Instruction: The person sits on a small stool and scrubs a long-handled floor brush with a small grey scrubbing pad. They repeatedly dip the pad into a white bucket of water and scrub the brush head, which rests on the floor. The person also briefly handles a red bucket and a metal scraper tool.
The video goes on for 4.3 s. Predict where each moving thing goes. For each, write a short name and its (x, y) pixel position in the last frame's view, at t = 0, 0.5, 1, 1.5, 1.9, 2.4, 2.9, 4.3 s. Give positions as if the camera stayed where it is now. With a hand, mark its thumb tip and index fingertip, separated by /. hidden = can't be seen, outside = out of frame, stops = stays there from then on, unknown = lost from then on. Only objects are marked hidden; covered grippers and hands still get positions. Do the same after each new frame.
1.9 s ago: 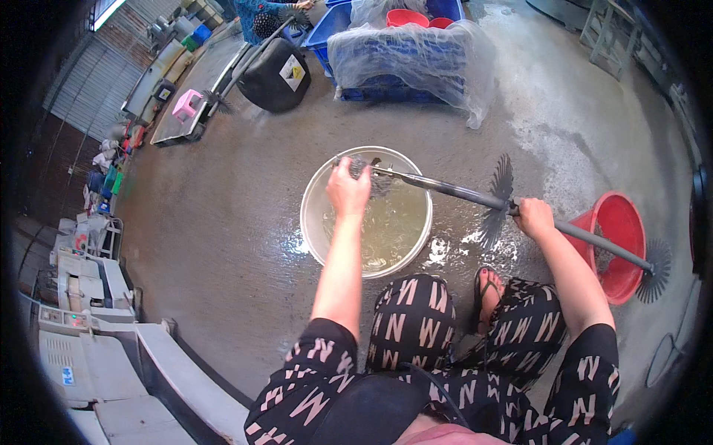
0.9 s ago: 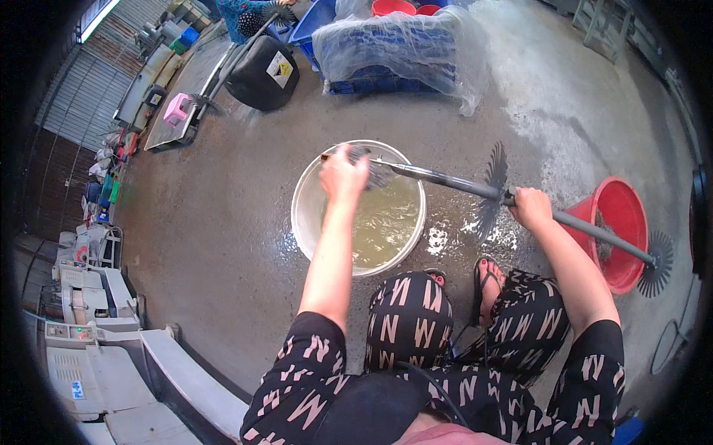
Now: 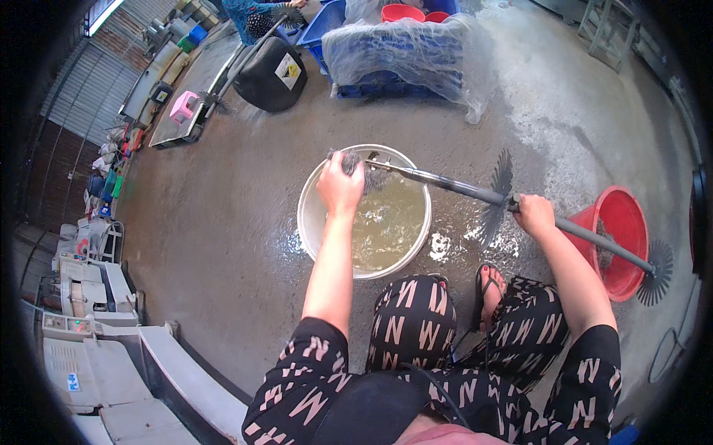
grey steel wool scrubbing pad: (356, 168) (373, 231) (387, 170) (385, 166) (379, 193) (373, 198) (371, 158) (388, 189)
left hand: (356, 165)/(341, 157) (377, 236)/(380, 220) (386, 166)/(371, 160) (380, 161)/(366, 153) (380, 197)/(374, 181) (380, 205)/(374, 184) (385, 183)/(378, 168) (392, 194)/(387, 180)

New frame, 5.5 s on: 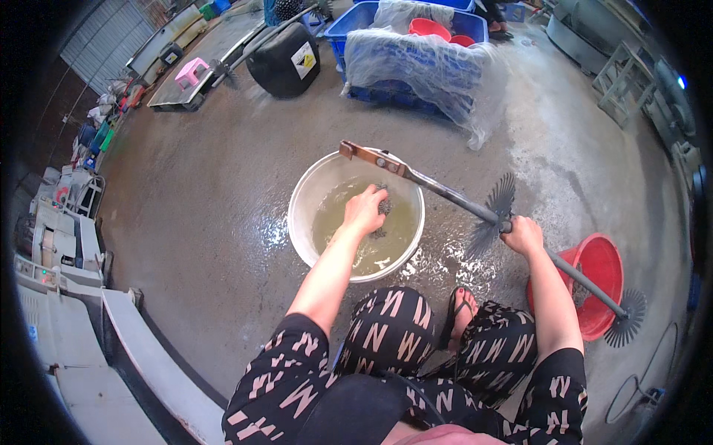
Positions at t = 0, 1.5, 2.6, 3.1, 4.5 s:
grey steel wool scrubbing pad: (381, 205) (370, 240) (382, 166) (383, 170) (367, 204)
left hand: (383, 209)/(384, 192) (371, 241)/(374, 227) (386, 188)/(383, 173) (388, 188)/(379, 168) (372, 211)/(364, 195)
right hand: (505, 235)/(512, 230) (505, 251)/(514, 239) stops

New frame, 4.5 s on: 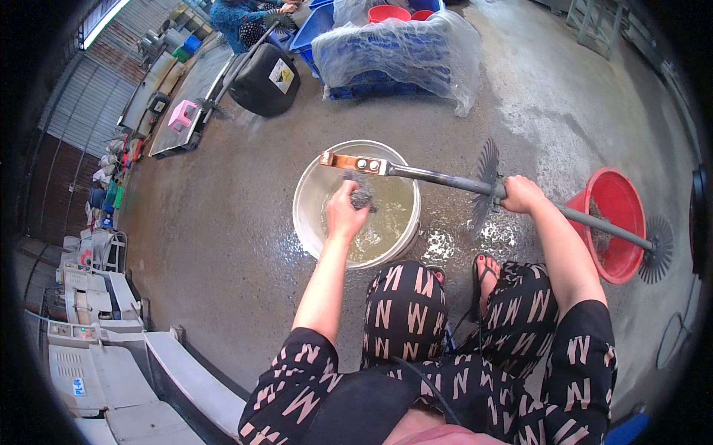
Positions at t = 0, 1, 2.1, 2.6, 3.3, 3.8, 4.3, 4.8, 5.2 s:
grey steel wool scrubbing pad: (360, 192) (366, 210) (358, 188) (367, 209) (357, 170) (357, 159) (361, 218) (342, 138) (357, 194)
left hand: (367, 199)/(355, 185) (368, 224)/(367, 197) (366, 198)/(357, 185) (369, 227)/(366, 205) (365, 186)/(354, 165) (364, 177)/(356, 161) (361, 234)/(362, 212) (346, 164)/(346, 149) (354, 210)/(357, 191)

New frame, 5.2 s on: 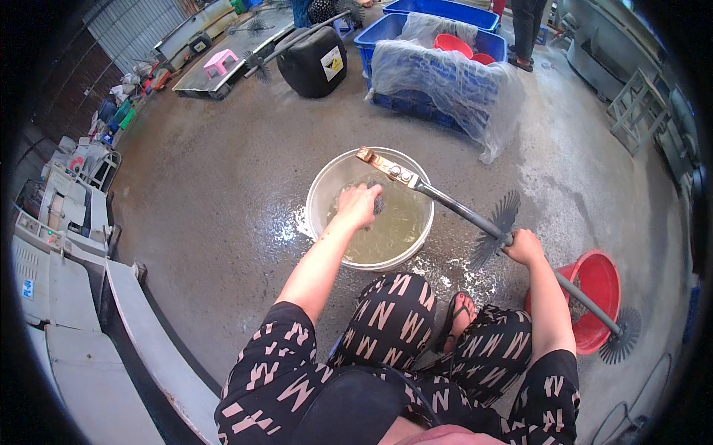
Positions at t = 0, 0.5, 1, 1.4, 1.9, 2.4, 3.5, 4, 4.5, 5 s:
grey steel wool scrubbing pad: (374, 199) (375, 228) (403, 181) (383, 215) (371, 224) (376, 228) stops
left hand: (367, 212)/(376, 196) (373, 236)/(382, 217) (409, 185)/(398, 172) (387, 231)/(384, 209) (380, 242)/(372, 224) (385, 244)/(376, 222) stops

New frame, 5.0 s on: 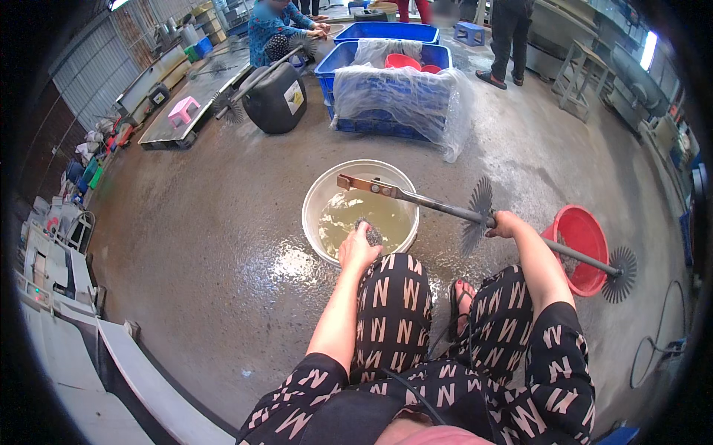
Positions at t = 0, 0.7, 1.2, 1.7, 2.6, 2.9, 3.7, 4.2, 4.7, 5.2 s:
long grey metal rod with spiked discs: (485, 220) (482, 220) (479, 221) (489, 216) (629, 107) (661, 97) (608, 54) (608, 56) (599, 60) outside
right hand: (487, 239)/(492, 227) (489, 237)/(493, 226) (488, 237)/(497, 226) (497, 225)/(503, 220) (646, 117)/(639, 103) (674, 106)/(667, 88) (619, 38)/(624, 55) (614, 44)/(616, 60) (611, 48)/(610, 62) (577, 72)/(574, 74)

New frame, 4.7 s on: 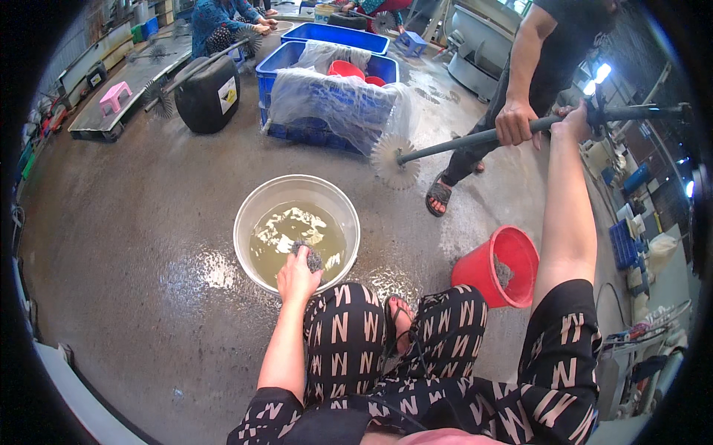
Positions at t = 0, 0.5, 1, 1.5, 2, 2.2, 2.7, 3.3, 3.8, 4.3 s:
long grey metal rod with spiked discs: (579, 116) (567, 30) (567, 30) hidden hidden hidden hidden hidden hidden hidden
grey steel wool scrubbing pad: (309, 257) (311, 255) (308, 250) (289, 236) (318, 235) (292, 249) (293, 226) hidden (58, 356) (43, 295)
left hand: (319, 274)/(306, 254) (319, 271)/(307, 250) (320, 268)/(307, 246) (298, 248)/(285, 225) (308, 254)/(319, 230) (292, 265)/(298, 250) (297, 246)/(294, 230) unknown
right hand: (580, 95)/(576, 108) (543, 114)/(538, 113) (409, 264)/(417, 248) (432, 285)/(441, 275) (439, 285)/(449, 276) (433, 281)/(444, 274) (416, 285)/(427, 282) (333, 208)/(342, 213) (218, 123)/(223, 129) (106, 65)/(111, 69)

